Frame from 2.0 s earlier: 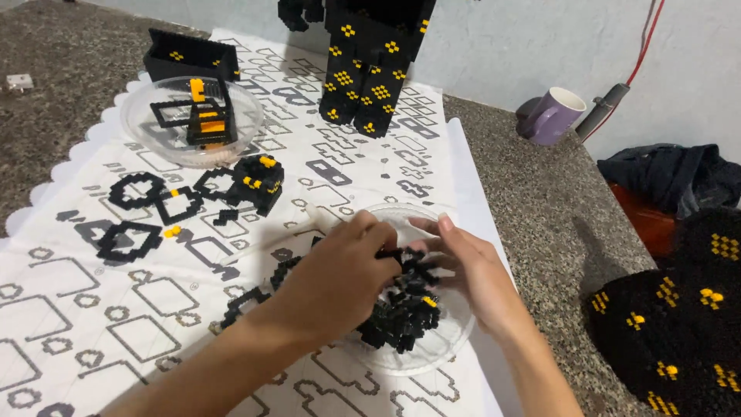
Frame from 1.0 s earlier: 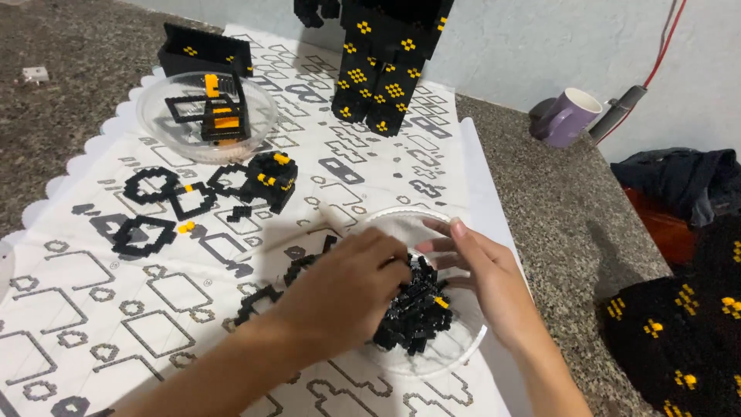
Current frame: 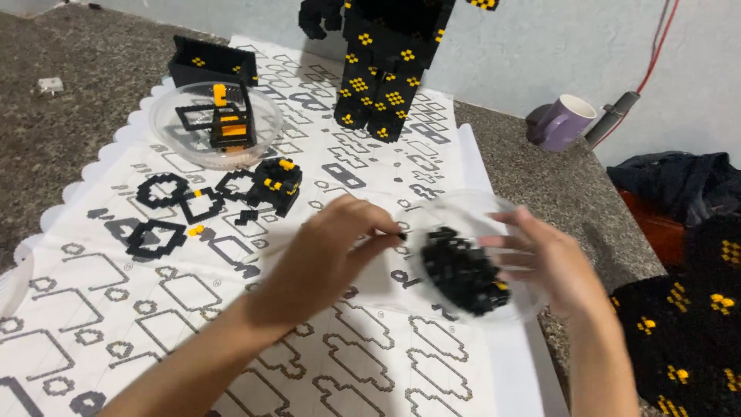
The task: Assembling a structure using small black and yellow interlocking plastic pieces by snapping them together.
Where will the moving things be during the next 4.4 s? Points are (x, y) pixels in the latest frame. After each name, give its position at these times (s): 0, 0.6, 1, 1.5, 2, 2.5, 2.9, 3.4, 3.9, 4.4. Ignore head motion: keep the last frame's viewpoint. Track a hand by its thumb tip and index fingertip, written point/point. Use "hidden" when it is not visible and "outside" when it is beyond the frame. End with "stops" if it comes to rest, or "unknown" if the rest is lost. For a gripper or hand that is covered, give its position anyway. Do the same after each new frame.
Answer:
clear plastic bowl of black pieces: (475, 261) (472, 248) (429, 285) (413, 301) (411, 302) (412, 300) (402, 300) (407, 298) (538, 241) (560, 235)
left hand: (394, 246)/(395, 232) (398, 253)/(409, 241) (437, 334)/(452, 310) (412, 271)/(416, 265) (409, 249)/(415, 250) (414, 301)/(425, 279) (377, 286)/(401, 278) (386, 264)/(426, 257) (231, 166)/(229, 162) (153, 233)/(177, 228)
right hand: (520, 210)/(490, 219) (528, 202)/(494, 210) (467, 220)/(436, 223) (449, 229)/(423, 234) (447, 229)/(421, 234) (442, 234)/(417, 239) (440, 234)/(414, 237) (445, 232)/(420, 235) (602, 235)/(584, 245) (620, 237)/(635, 231)

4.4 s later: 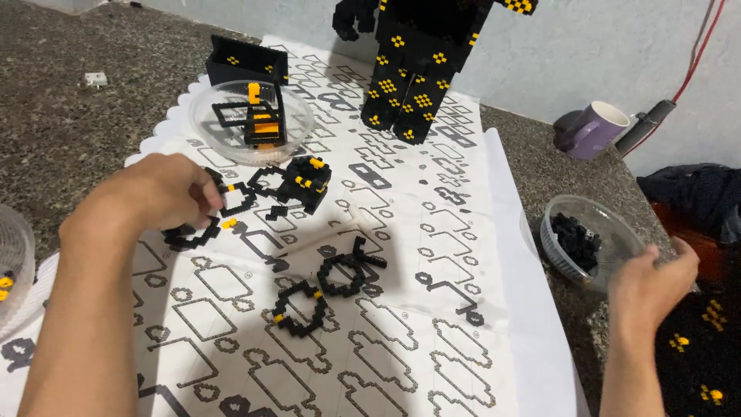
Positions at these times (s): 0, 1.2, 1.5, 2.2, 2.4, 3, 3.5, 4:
black diamond-shaped brick ring: (191, 232) (411, 230) (443, 235) (458, 253) (458, 255) (438, 266) (389, 224) (216, 205)
left hand: (195, 221)/(216, 217) (413, 238)/(414, 209) (424, 236)/(429, 214) (441, 264)/(444, 249) (442, 268)/(442, 253) (425, 275)/(432, 261) (369, 216)/(379, 222) (185, 168)/(194, 191)
right hand: (658, 248)/(675, 243) (423, 267)/(413, 243) (465, 246)/(464, 230) (456, 259)/(459, 237) (458, 257)/(454, 240) (441, 262)/(435, 247) (423, 273)/(411, 251) (483, 231)/(473, 221)

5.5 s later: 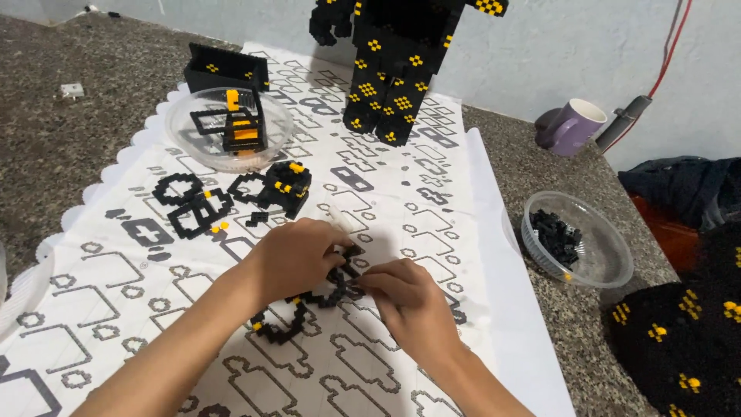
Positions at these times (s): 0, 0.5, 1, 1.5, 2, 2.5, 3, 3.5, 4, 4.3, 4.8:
black L-shaped brick strip: (350, 257) (365, 252) (383, 247) (376, 236) (378, 248) (372, 245) (374, 249) (382, 256) stops
left hand: (334, 254)/(350, 246) (361, 236)/(361, 242) (375, 239)/(378, 245) (365, 219)/(365, 230) (369, 231)/(369, 243) (362, 210)/(371, 204) (361, 219)/(371, 221) (362, 251)/(372, 254) (359, 256)/(371, 258) (361, 252)/(375, 256) (366, 255)/(375, 256)
right hand: (373, 285)/(359, 282) (374, 278)/(379, 248) (366, 285)/(378, 242) (387, 261)/(388, 235) (391, 258)/(377, 252) (395, 257)/(384, 252) (384, 266)/(377, 254) (383, 268)/(380, 242) (377, 278)/(383, 248) (374, 280)/(380, 252) (372, 283)/(379, 254)

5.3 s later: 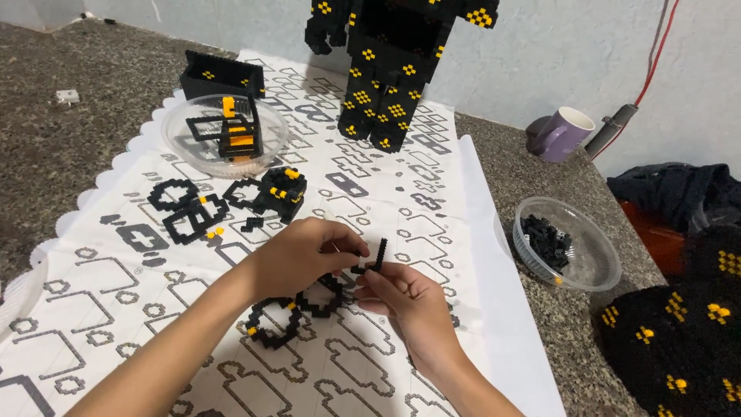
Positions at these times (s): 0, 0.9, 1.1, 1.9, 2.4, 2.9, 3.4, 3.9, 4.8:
black L-shaped brick strip: (376, 262) (376, 266) (377, 267) (380, 268) (382, 260) (401, 251) (404, 257) (404, 259) (340, 256)
left hand: (358, 259)/(365, 259) (358, 256)/(367, 257) (359, 256)/(368, 258) (362, 255)/(372, 256) (353, 235)/(358, 231) (382, 247)/(386, 239) (383, 242)/(392, 241) (383, 245)/(391, 246) (343, 233)/(347, 230)
right hand: (370, 276)/(361, 275) (369, 279)/(365, 273) (368, 279)/(364, 267) (368, 280)/(366, 261) (371, 275)/(379, 279) (392, 264)/(392, 256) (388, 263)/(374, 268) (388, 265)/(372, 266) (344, 309)/(341, 307)

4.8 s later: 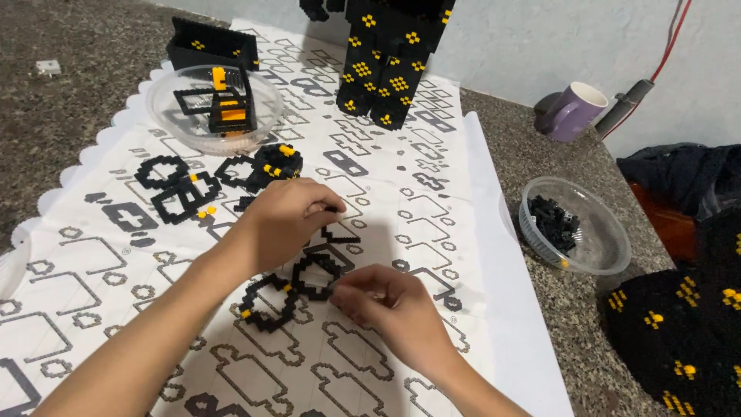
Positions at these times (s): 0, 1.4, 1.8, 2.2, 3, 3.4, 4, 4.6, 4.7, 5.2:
black L-shaped brick strip: (337, 237) (356, 244) (356, 244) (357, 247) (360, 247) (358, 246) (360, 249) (377, 234) stops
small white plastic mallet: hidden (315, 201) (341, 204) (343, 242) (343, 231) (329, 202) hidden hidden hidden hidden
left hand: (339, 213)/(345, 211) (293, 201)/(284, 214) (330, 219)/(298, 235) (336, 253)/(294, 258) (331, 246)/(297, 263) (325, 219)/(293, 237) (356, 229)/(361, 234) (371, 215)/(373, 233) (370, 220)/(365, 242) (368, 213)/(362, 240)
right hand: (340, 293)/(337, 290) (365, 270)/(362, 255) (370, 275)/(367, 251) (373, 269)/(372, 257) (387, 261)/(394, 247) (384, 263)/(377, 249) (385, 255)/(382, 250) (373, 251)/(373, 250) (381, 249)/(373, 241) (388, 247)/(381, 246)

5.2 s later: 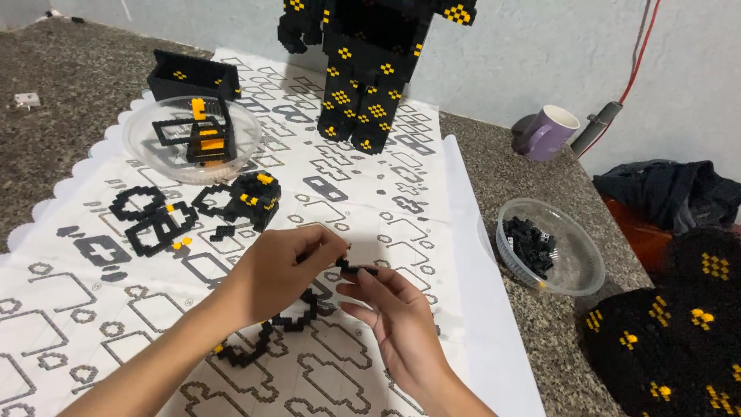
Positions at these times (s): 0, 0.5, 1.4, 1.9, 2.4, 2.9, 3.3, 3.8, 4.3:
black L-shaped brick strip: (352, 268) (347, 267) (359, 282) (351, 263) (348, 258) (351, 247) (349, 248) (364, 256) (363, 257)
left hand: (341, 244)/(336, 271) (340, 244)/(343, 265) (359, 262)/(346, 279) (350, 247)/(348, 260) (348, 247)/(346, 246) (362, 270)/(366, 239) (363, 267)/(370, 255) (371, 276)/(377, 261) (370, 273)/(374, 263)
right hand: (363, 276)/(357, 275) (360, 280)/(353, 266) (341, 304)/(332, 278) (352, 282)/(338, 283) (363, 284)/(353, 275) (377, 274)/(362, 281) (395, 264)/(384, 261) (395, 264)/(390, 256) (398, 266)/(394, 255)

